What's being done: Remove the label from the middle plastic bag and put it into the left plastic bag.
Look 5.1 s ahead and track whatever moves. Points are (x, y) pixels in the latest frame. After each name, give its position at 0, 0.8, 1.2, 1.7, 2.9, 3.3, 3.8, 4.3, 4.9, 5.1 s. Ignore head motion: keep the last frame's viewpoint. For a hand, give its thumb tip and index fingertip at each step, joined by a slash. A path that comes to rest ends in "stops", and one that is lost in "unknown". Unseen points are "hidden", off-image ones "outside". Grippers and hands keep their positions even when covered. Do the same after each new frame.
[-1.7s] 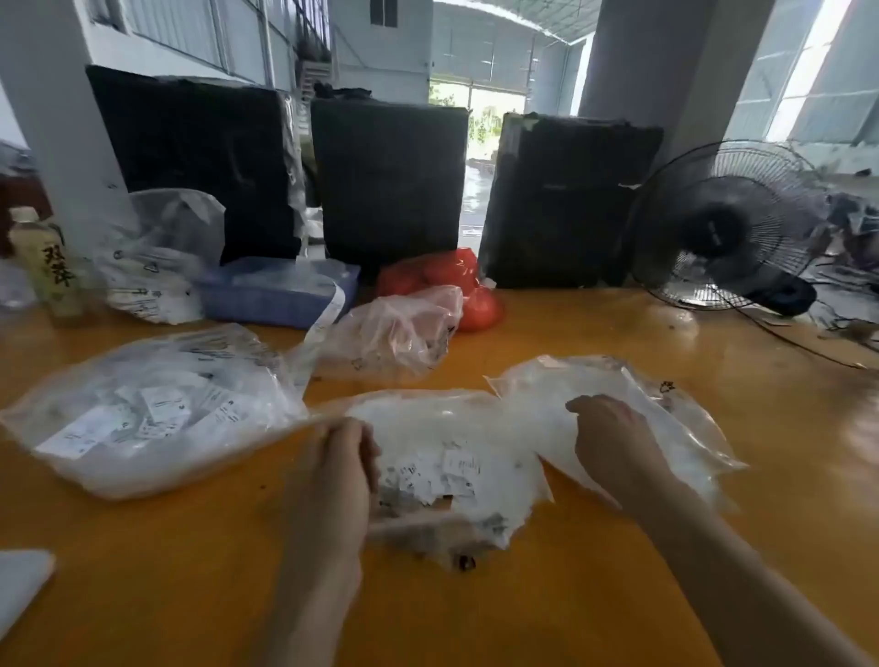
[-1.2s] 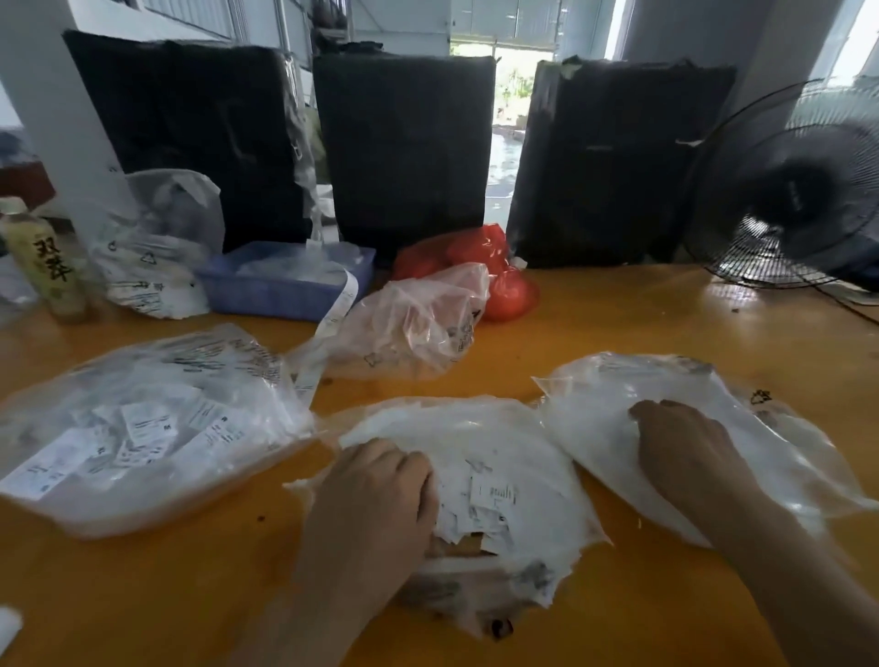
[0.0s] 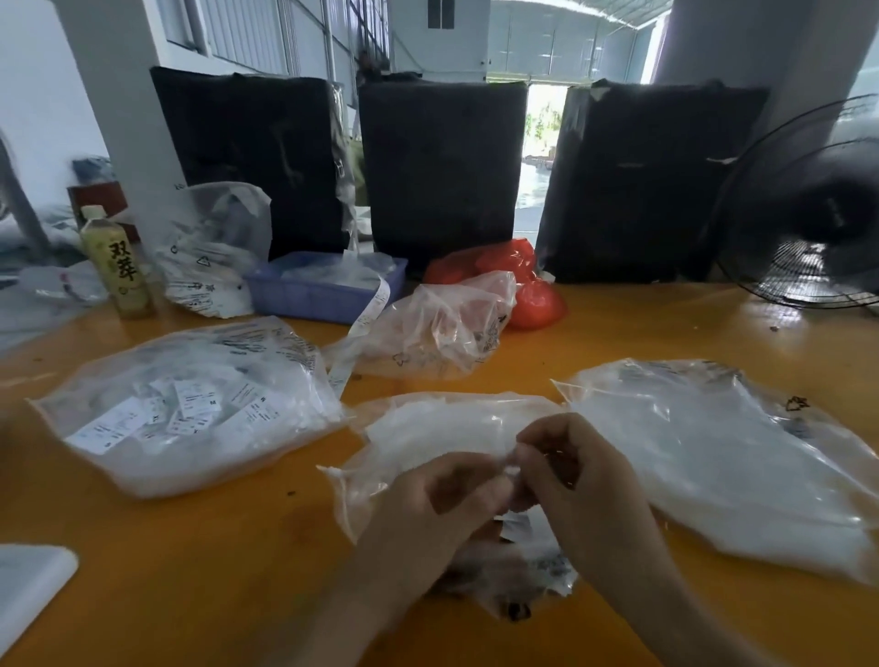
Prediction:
white printed label: hidden hidden hidden (521, 446) (511, 494) (538, 446) (534, 446) (519, 461) stops
small clear plastic sleeve: (510, 472) (476, 480) (466, 487) (451, 474) (481, 489) (472, 476) stops
left hand: (512, 471)/(507, 457) (465, 478)/(464, 463) (453, 487)/(450, 470) (440, 459)/(450, 456) (479, 482)/(475, 456) (459, 475)/(466, 464) (457, 470)/(469, 459) (461, 478)/(471, 461) (463, 484)/(467, 460) (463, 485)/(467, 462)
right hand: (514, 449)/(518, 448) (521, 465)/(508, 449) (497, 475)/(498, 476) (523, 448)/(520, 433) (479, 493)/(484, 502) (516, 454)/(538, 395) (526, 446)/(512, 439) (511, 459)/(511, 450) (514, 455)/(514, 446) (511, 462)/(508, 449)

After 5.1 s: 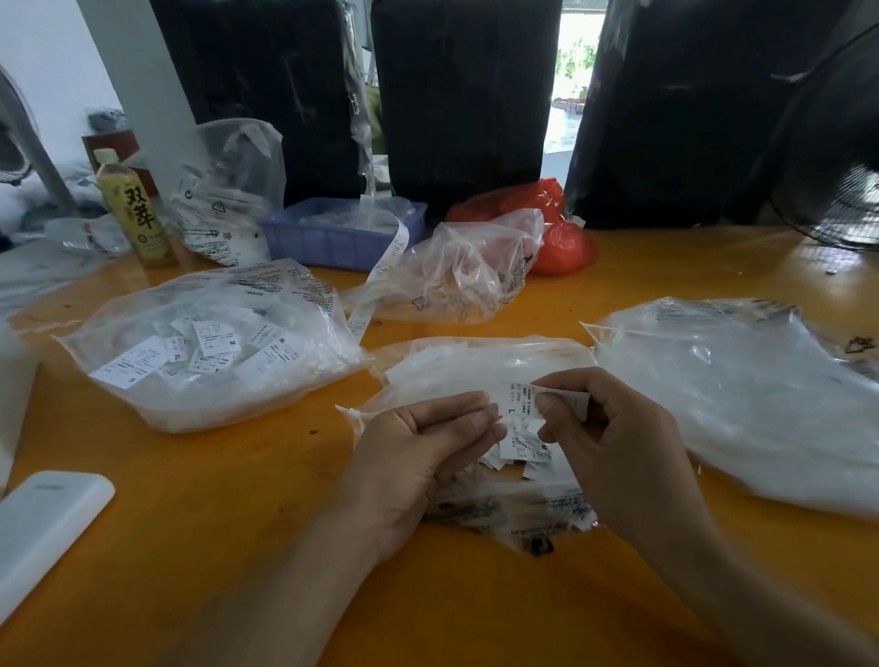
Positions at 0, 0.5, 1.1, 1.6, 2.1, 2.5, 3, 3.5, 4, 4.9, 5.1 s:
white printed label: (547, 402) (523, 421) (511, 430) (480, 441) (479, 454) (502, 413) (495, 429) (458, 382) (360, 367) (212, 344) (212, 344)
small clear plastic sleeve: (492, 415) (491, 429) (496, 433) (480, 441) (481, 450) (500, 414) (495, 429) (458, 382) (360, 367) (212, 344) (212, 344)
left hand: (486, 423)/(490, 401) (497, 424)/(495, 399) (500, 417)/(496, 393) (493, 408)/(484, 386) (496, 403)/(497, 383) (482, 409)/(477, 389) (485, 416)/(480, 395) (435, 390)/(456, 377) (230, 356)/(225, 334) (444, 384)/(455, 400) (456, 389)/(466, 403)
right hand: (538, 400)/(535, 387) (527, 417)/(511, 405) (523, 416)/(526, 411) (509, 422)/(502, 414) (495, 437)/(502, 423) (529, 405)/(532, 401) (521, 414)/(529, 412) (538, 401)/(541, 401) (620, 358)/(620, 370) (770, 406)/(753, 417) (704, 352)/(709, 384)

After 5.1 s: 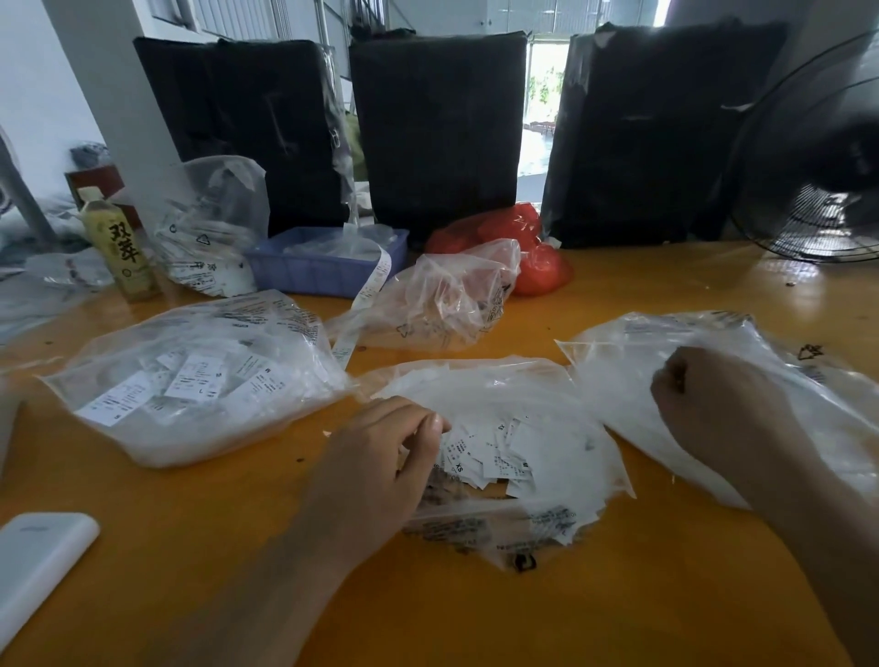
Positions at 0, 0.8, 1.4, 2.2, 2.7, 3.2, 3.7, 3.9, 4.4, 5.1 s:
white printed label: hidden hidden hidden (525, 393) (498, 415) (492, 423) (495, 425) (493, 433) (491, 449) (474, 458)
small clear plastic sleeve: hidden (448, 432) (451, 440) (454, 442) (467, 453) (470, 457) stops
left hand: (436, 413)/(447, 425) (442, 410)/(450, 421) (445, 423)/(449, 414) (447, 424)/(456, 418) (475, 444)/(471, 428) (477, 441)/(480, 429) (470, 443)/(477, 431) (473, 441)/(478, 433) (473, 432)/(478, 427) (477, 437)/(476, 415)
right hand: (669, 367)/(675, 397) (519, 421)/(510, 421) (480, 448)/(474, 437) (527, 400)/(541, 388) (518, 410)/(518, 396) (516, 416)/(507, 402) (520, 417)/(509, 404) (522, 420)/(508, 409) (516, 423)/(493, 403) (496, 437)/(493, 434)

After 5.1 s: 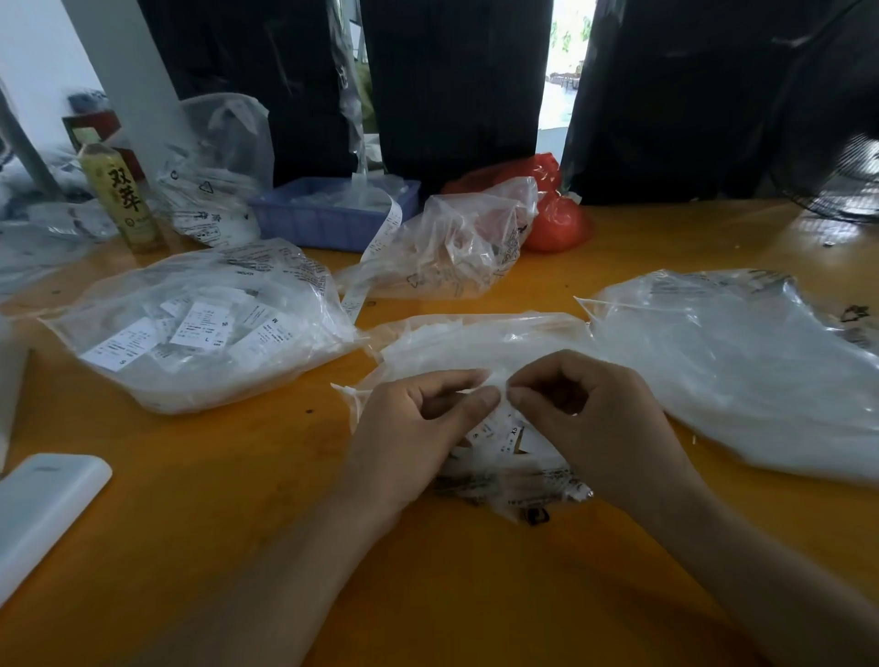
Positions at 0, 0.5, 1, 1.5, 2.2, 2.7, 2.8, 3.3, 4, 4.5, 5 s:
white printed label: (494, 406) (488, 394) hidden hidden (178, 318) stops
small clear plastic sleeve: (494, 406) (485, 394) hidden hidden (178, 318) stops
small clear plastic sleeve: hidden hidden hidden hidden hidden (514, 367) (502, 371) (498, 390) (474, 394) (469, 394) (464, 388)
left hand: (494, 389)/(492, 367) (483, 394)/(484, 358) (218, 329)/(215, 317) (238, 312)/(217, 303) (431, 336)/(444, 343) (499, 356)/(503, 344) (486, 359)/(492, 351) (487, 364)/(488, 359) (482, 373)/(467, 364) (471, 376)/(464, 364) (462, 360)/(466, 353)
right hand: (512, 391)/(510, 387) (521, 369)/(531, 335) (599, 320)/(593, 318) (740, 370)/(723, 350) (739, 326)/(730, 355) (544, 354)/(519, 360) (546, 344)/(517, 363) (517, 369)/(521, 398) (479, 434)/(496, 432) (489, 428)/(506, 413) (482, 426)/(485, 415)

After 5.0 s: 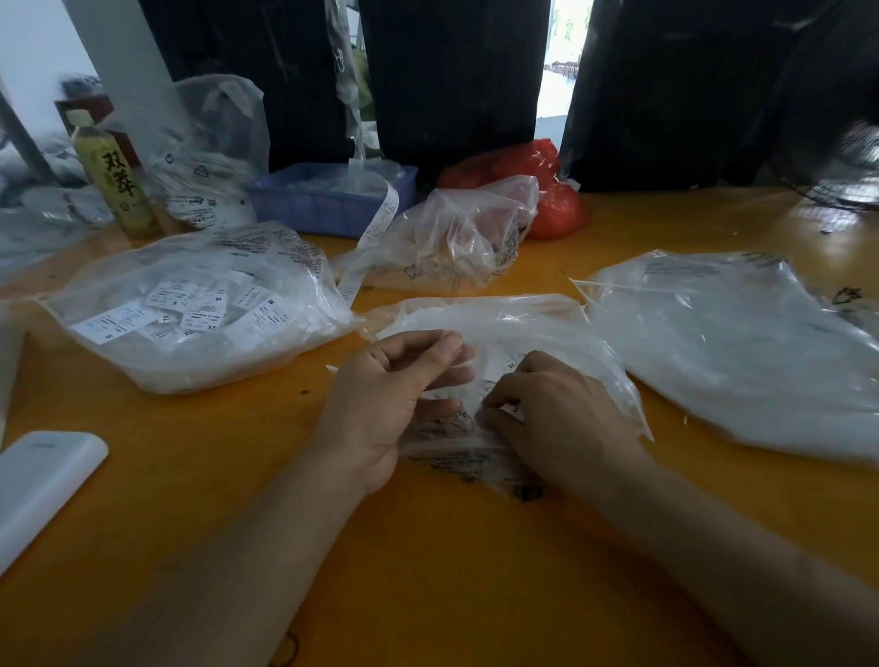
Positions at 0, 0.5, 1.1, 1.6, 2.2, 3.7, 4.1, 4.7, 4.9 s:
white printed label: hidden hidden hidden (561, 366) (521, 328) (271, 286) (244, 291) (202, 299) (202, 299)
small clear plastic sleeve: (457, 366) (453, 368) (454, 366) (465, 366) (486, 375) (271, 286) (244, 291) (202, 299) (202, 299)
left hand: (456, 338)/(460, 332) (448, 335)/(457, 333) (449, 341)/(458, 337) (461, 347)/(470, 342) (489, 358)/(492, 350) (244, 290)/(256, 265) (233, 298)/(227, 305) (382, 309)/(382, 323) (430, 322)/(437, 337)
right hand: (477, 406)/(479, 395) (498, 395)/(502, 398) (490, 388)/(512, 371) (524, 351)/(526, 358) (547, 323)/(558, 316) (570, 307)/(572, 298) (648, 307)/(630, 307) (741, 346)/(728, 364) (698, 295)/(706, 316)

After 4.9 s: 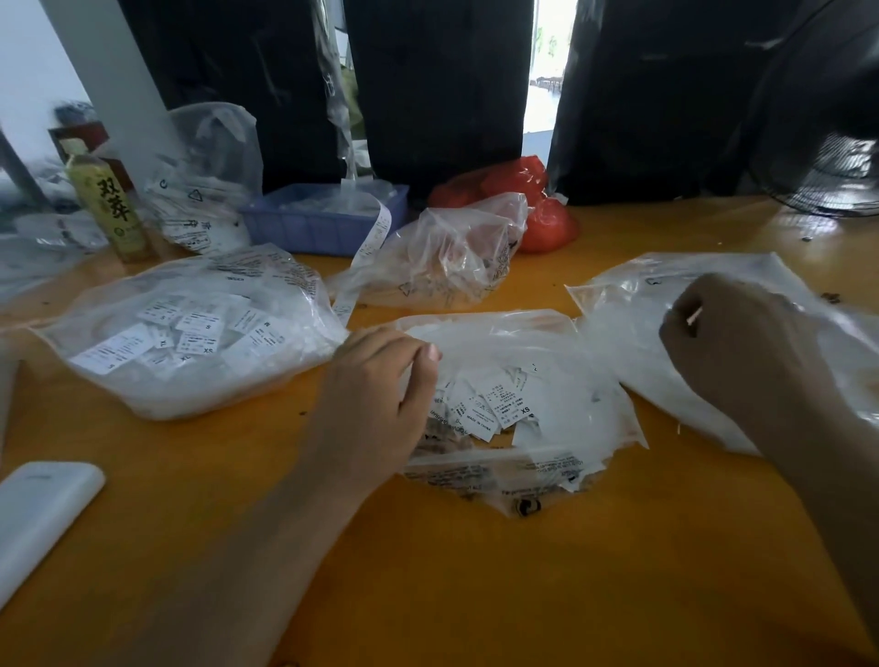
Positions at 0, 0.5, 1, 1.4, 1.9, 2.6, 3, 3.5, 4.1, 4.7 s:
white printed label: hidden hidden hidden hidden hidden (523, 395) (513, 371) (539, 354) (514, 368) (506, 383)
small clear plastic sleeve: hidden (499, 377) (482, 388) (485, 390) (466, 403) (465, 398) (466, 401) (475, 398) stops
left hand: (425, 343)/(432, 356) (499, 368)/(497, 360) (464, 362)/(476, 361) (497, 393)/(485, 371) (469, 387)/(457, 379) (471, 380)/(472, 373) (467, 379)/(467, 378) (473, 384)/(472, 373) (483, 391)/(482, 374) (480, 395)/(476, 375)
right hand: (684, 308)/(692, 327) (511, 372)/(514, 370) (500, 385)/(500, 385) (505, 385)/(503, 386) (486, 410)/(499, 385) (504, 405)/(512, 358) (508, 368)/(528, 402) (526, 351)/(525, 360) (516, 364)/(517, 382) (509, 378)/(531, 407)

